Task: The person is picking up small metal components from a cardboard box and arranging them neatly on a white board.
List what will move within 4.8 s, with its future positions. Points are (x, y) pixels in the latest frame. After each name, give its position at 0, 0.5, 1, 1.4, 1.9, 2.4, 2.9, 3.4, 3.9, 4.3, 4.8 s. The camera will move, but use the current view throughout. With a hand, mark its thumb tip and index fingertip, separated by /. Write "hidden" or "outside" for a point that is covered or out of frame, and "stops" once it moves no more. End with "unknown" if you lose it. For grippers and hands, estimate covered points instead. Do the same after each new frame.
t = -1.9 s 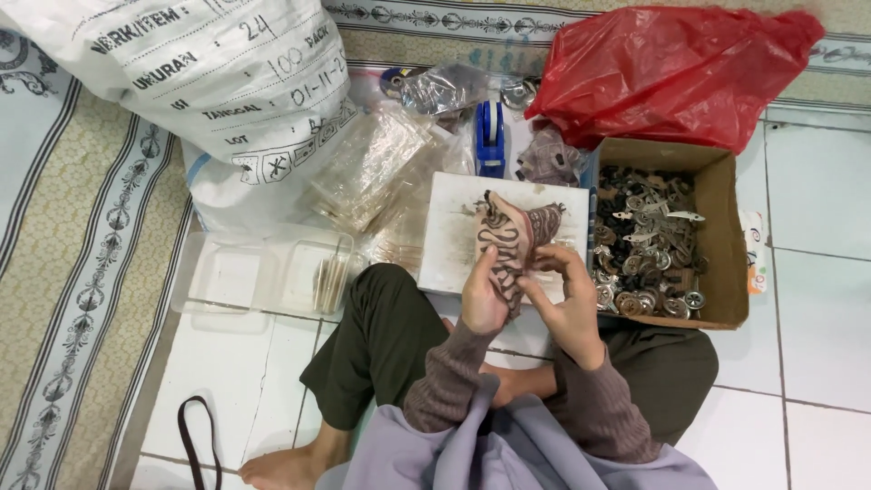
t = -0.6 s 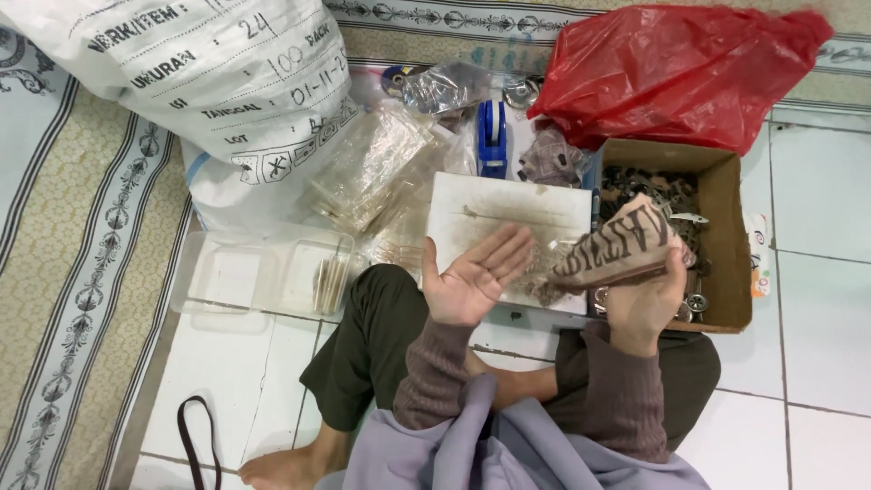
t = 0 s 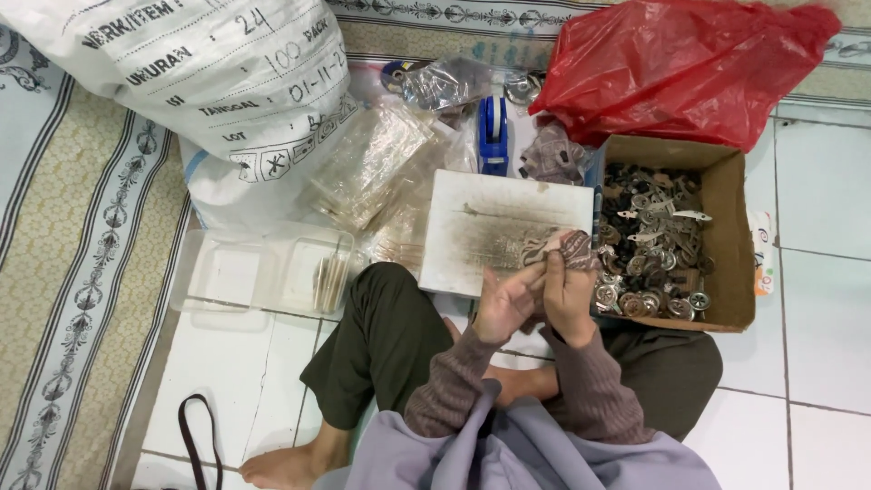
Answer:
brown patterned cloth: (561, 255) (535, 267) (570, 247) (538, 276) (536, 285) (531, 281) (536, 285) (543, 284) (568, 283) (571, 287) (584, 260)
left hand: (480, 265)/(554, 256) (511, 282)/(558, 266) (439, 260)/(530, 257) (526, 270)/(520, 247) (508, 257)/(521, 270) (507, 249)/(522, 266) (530, 277)/(529, 274) (529, 265)/(538, 270) (512, 277)/(531, 259) (439, 256)/(530, 253) (451, 270)/(548, 254)
right hand: (550, 243)/(537, 263) (565, 234)/(545, 271) (624, 211)/(594, 230) (564, 253)/(553, 291) (546, 259)/(544, 294) (548, 249)/(544, 278) (562, 237)/(550, 256) (573, 242)/(558, 249) (608, 224)/(588, 266) (615, 237)/(587, 264) (568, 284)/(578, 258)

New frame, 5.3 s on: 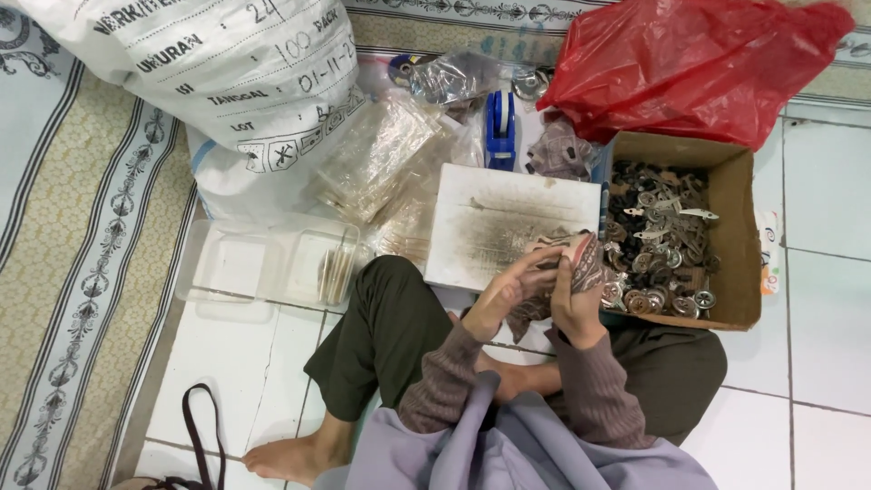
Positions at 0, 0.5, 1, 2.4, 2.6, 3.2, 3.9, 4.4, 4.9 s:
brown patterned cloth: (565, 272) (541, 252) (537, 245) (517, 265) (513, 261) (573, 126) (548, 150) stops
left hand: (507, 290)/(558, 246) (531, 269)/(524, 267) (532, 266)/(532, 269) (513, 276)/(519, 258) (503, 267)/(510, 247) (561, 180)/(546, 138) (646, 225)/(647, 198) (623, 258)/(626, 228) (612, 264)/(617, 258)
right hand: (562, 260)/(568, 236) (547, 257)/(534, 269) (549, 249)/(532, 275) (495, 319)/(505, 286) (522, 284)/(512, 275) (581, 160)/(596, 127) (669, 217)/(670, 209) (667, 261)/(679, 254) (626, 283)/(635, 272)

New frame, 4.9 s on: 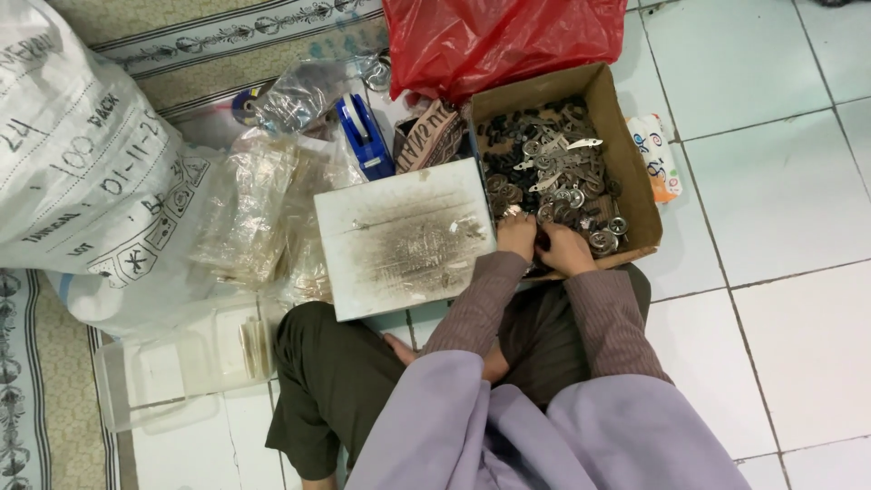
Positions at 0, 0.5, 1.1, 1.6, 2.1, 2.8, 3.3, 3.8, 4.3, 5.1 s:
round metal disc: hidden hidden hidden hidden hidden (547, 224) (467, 238) (442, 223) (439, 214) (439, 214)
left hand: (525, 229)/(527, 222) (528, 229)/(530, 214) (524, 229)/(523, 229) (523, 234)/(523, 225) (522, 232)/(526, 224) (545, 228)/(542, 224) (449, 243)/(440, 222) (445, 246)/(438, 220) (449, 249)/(439, 220) (539, 230)/(547, 207)
right hand: (536, 248)/(542, 233) (538, 233)/(542, 219) (537, 237)/(544, 220) (540, 233)/(547, 218) (539, 238)/(549, 220) (550, 225)/(549, 218) (477, 230)/(472, 223) (449, 244)/(441, 227) (446, 240)/(445, 216) (541, 230)/(541, 222)

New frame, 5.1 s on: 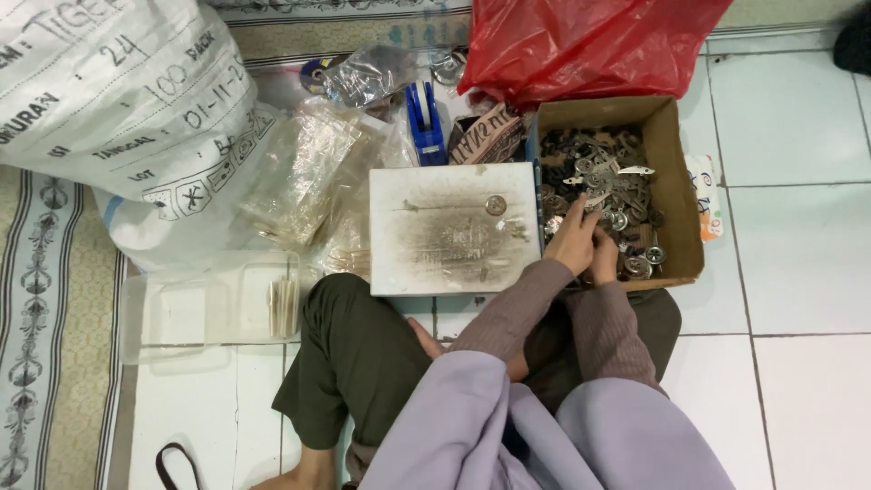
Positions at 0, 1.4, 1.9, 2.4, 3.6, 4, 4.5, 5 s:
round metal disc: hidden (579, 224) (485, 205) (473, 206) (469, 195) stops
left hand: (588, 232)/(601, 210) (573, 223)/(579, 216) (480, 207)/(483, 200) (465, 210)/(466, 205) (477, 223)/(477, 198) (478, 223)/(477, 196) (472, 211)/(463, 188) (589, 245)/(597, 222)
right hand: (584, 236)/(584, 228) (579, 226)/(585, 222) (492, 212)/(499, 196) (480, 210)/(478, 202) (481, 225)/(490, 205) (481, 225)/(491, 204) (525, 226)/(524, 214) (591, 243)/(598, 229)

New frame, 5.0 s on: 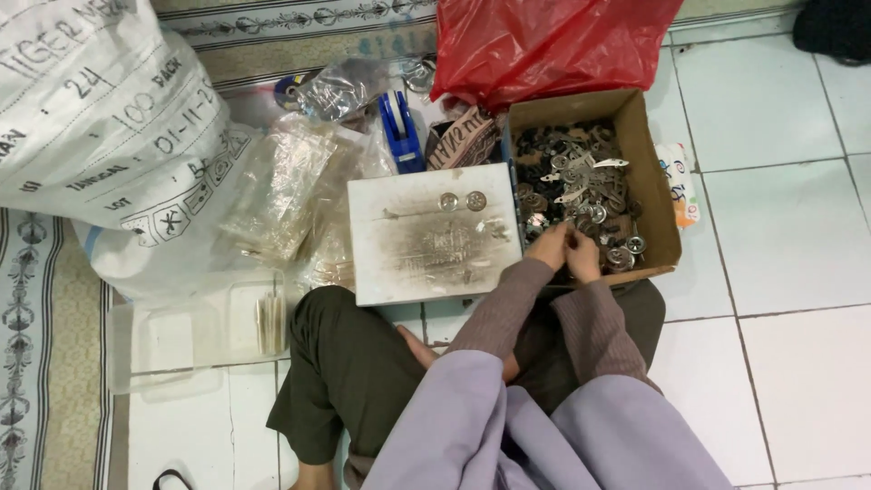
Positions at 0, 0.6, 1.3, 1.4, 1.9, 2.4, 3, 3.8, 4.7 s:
round metal disc: hidden hidden (569, 228) (565, 228) (421, 212) stops
left hand: (563, 248)/(570, 224) (546, 238)/(547, 230) (550, 226)/(553, 221) (541, 224)/(542, 218) (421, 218)/(422, 209) (434, 231)/(431, 213) (440, 236)/(440, 217) (441, 237)/(442, 216) (539, 251)/(538, 245)
right hand: (565, 245)/(571, 231) (557, 246)/(560, 228) (567, 228)/(572, 218) (568, 224)/(574, 213) (443, 235)/(448, 203) (442, 233)/(446, 212) (446, 231)/(452, 216) (447, 232)/(450, 216) (546, 268)/(549, 245)

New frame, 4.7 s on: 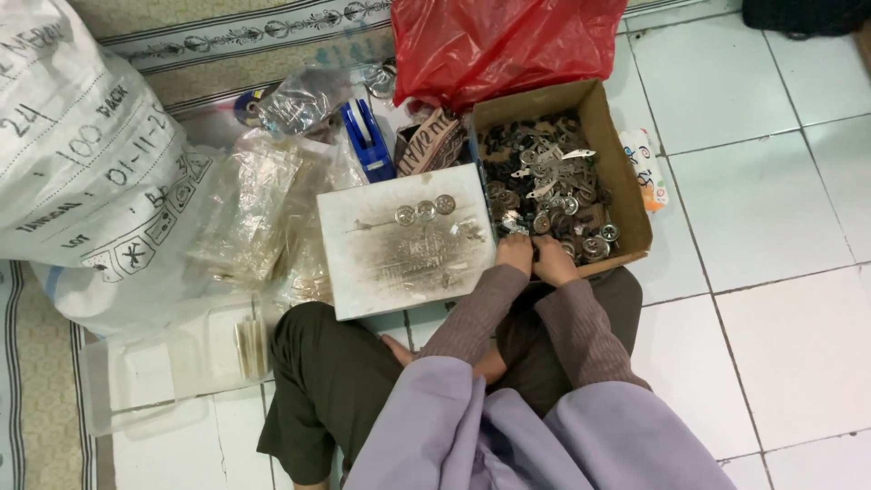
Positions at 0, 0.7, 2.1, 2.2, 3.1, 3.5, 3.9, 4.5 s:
round metal disc: hidden (547, 234) (470, 236) (455, 234) (449, 229) stops
left hand: (523, 247)/(521, 241) (527, 231)/(525, 222) (459, 241)/(455, 240) (447, 240)/(442, 232) (449, 252)/(446, 230) (447, 248)/(447, 228) (531, 232)/(535, 214) (521, 246)/(520, 247)
right hand: (530, 264)/(532, 241) (545, 231)/(553, 222) (477, 234)/(478, 229) (463, 234)/(462, 228) (453, 250)/(452, 232) (464, 247)/(462, 228) (534, 230)/(537, 222) (526, 248)/(525, 231)

